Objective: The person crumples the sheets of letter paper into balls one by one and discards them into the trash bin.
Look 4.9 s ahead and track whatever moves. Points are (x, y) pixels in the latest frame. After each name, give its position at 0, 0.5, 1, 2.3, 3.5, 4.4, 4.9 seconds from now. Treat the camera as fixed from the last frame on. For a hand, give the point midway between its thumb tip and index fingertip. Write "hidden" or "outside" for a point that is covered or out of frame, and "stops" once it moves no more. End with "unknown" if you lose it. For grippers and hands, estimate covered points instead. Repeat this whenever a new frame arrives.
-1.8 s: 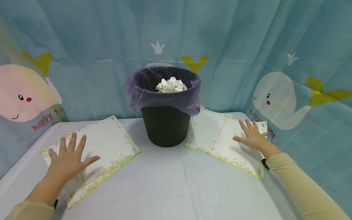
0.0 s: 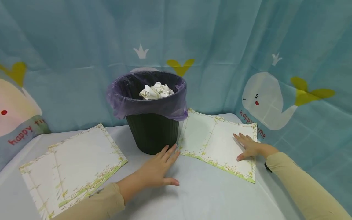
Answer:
floral-bordered letter paper sheet: (231, 147) (231, 147) (231, 147) (227, 151) (188, 153) (157, 148) (160, 148)
left hand: (175, 167) (200, 160) (210, 153) (210, 150) (179, 154) (151, 141) (157, 147)
right hand: (233, 148) (232, 148) (232, 148) (230, 151) (194, 150) (158, 158) (152, 151)

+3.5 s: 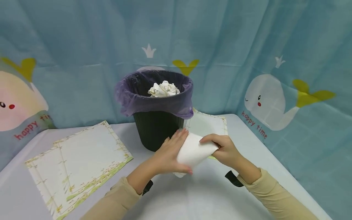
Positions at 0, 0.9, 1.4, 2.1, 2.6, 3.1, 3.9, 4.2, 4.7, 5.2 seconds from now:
floral-bordered letter paper sheet: (194, 150) (164, 145) (167, 145) (169, 147) (169, 149) (167, 149) (168, 153) (170, 146) (167, 147) (166, 146)
left hand: (187, 151) (160, 137) (165, 144) (164, 146) (165, 148) (160, 145) (158, 150) (160, 142) (160, 147) (157, 148)
right hand: (202, 146) (170, 153) (162, 147) (164, 147) (169, 145) (170, 145) (172, 152) (175, 148) (174, 153) (170, 151)

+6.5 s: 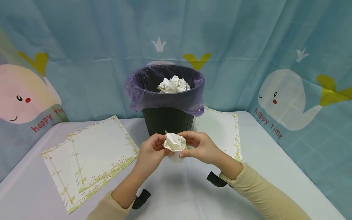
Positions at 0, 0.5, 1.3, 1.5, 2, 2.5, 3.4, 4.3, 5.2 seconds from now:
left hand: (167, 147) (172, 143) (174, 144) (173, 144) (172, 142) (173, 143) (169, 143) (170, 147) (171, 153)
right hand: (173, 148) (177, 141) (175, 135) (175, 134) (175, 142) (175, 142) (175, 137) (171, 144) (174, 149)

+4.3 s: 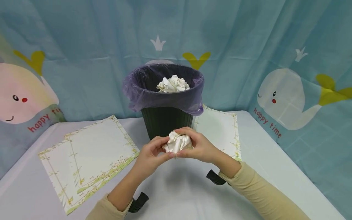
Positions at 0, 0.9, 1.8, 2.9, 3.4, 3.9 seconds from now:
floral-bordered letter paper sheet: (178, 143) (179, 149) (179, 151) (175, 152) (174, 147) (177, 146)
right hand: (171, 144) (173, 149) (170, 146) (174, 144) (171, 150) (176, 149)

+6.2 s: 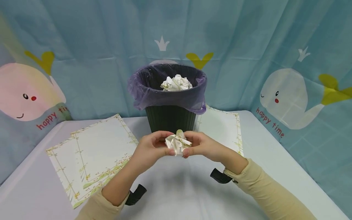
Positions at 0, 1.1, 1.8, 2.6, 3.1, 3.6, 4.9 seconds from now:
floral-bordered letter paper sheet: (178, 143) (176, 137) (176, 140) (178, 132) (180, 135) (181, 133) (175, 57)
left hand: (171, 145) (166, 137) (167, 137) (168, 133) (172, 139) (155, 116) (131, 76)
right hand: (175, 149) (176, 136) (171, 144) (175, 131) (173, 136) (180, 133) (175, 50)

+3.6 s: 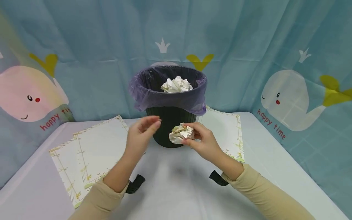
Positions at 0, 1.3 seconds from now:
floral-bordered letter paper sheet: (181, 134) (175, 59)
left hand: (155, 118) (132, 77)
right hand: (179, 135) (175, 52)

